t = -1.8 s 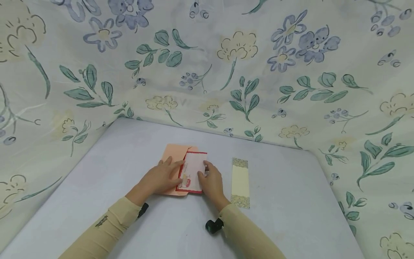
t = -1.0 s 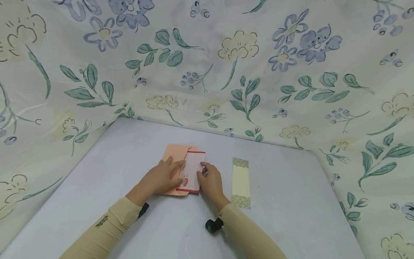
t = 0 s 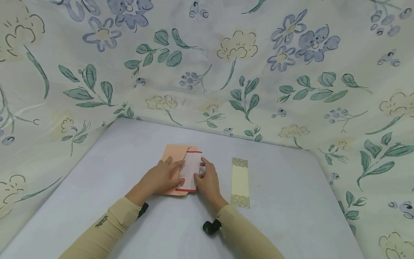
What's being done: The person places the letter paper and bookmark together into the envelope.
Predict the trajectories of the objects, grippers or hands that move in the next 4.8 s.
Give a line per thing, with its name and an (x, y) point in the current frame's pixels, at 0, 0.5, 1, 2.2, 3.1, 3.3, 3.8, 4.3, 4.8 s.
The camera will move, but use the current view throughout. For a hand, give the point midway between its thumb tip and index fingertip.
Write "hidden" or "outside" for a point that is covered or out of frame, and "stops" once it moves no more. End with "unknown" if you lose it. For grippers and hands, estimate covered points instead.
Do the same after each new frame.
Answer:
red-bordered white letter paper: (190, 171) (188, 171) (188, 171) (186, 170) (184, 169) (183, 169) stops
right hand: (188, 165) (185, 165) (185, 166) (181, 166) (177, 164) (178, 163) (177, 161) (180, 161) (182, 163)

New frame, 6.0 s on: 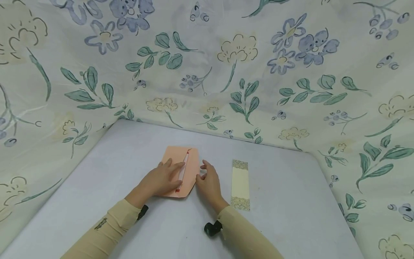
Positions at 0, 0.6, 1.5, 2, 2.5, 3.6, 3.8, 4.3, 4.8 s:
right hand: (191, 167) (195, 166) (201, 168) (203, 168) (207, 168) (213, 168) (214, 169) (215, 169) (218, 169)

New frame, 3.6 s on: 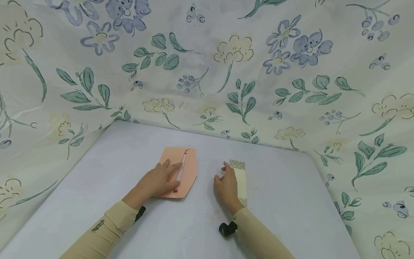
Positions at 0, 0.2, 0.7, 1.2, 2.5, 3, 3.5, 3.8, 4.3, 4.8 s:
right hand: (210, 168) (211, 168) (212, 169) (215, 169) (221, 170) (225, 171) (228, 170) stops

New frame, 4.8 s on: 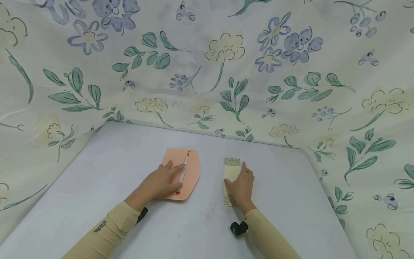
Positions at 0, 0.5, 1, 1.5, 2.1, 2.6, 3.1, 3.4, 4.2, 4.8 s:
cream bookmark with patterned ends: (232, 181) (232, 181) (232, 181) (232, 181) (232, 180) (232, 179) (231, 178) (230, 178) (227, 177) (226, 176)

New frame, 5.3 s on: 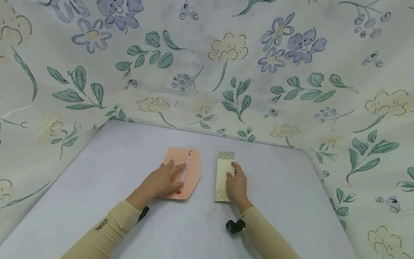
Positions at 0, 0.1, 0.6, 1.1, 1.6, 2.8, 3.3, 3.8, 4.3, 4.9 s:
cream bookmark with patterned ends: (225, 176) (224, 176) (222, 176) (222, 176) (220, 176) (216, 175) (215, 176) (213, 176) stops
right hand: (219, 166) (219, 166) (217, 167) (216, 166) (214, 166) (210, 165) (209, 165) (208, 165) stops

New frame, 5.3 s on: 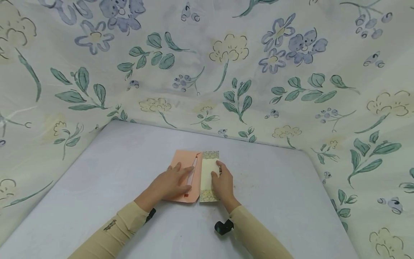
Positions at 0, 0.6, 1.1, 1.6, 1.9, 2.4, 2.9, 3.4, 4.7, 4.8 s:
cream bookmark with patterned ends: (210, 176) (208, 177) (208, 177) (206, 176) (206, 176) (205, 176) (203, 176) (202, 176) stops
right hand: (204, 166) (203, 166) (202, 167) (201, 166) (201, 166) (200, 167) (198, 167) (196, 168) stops

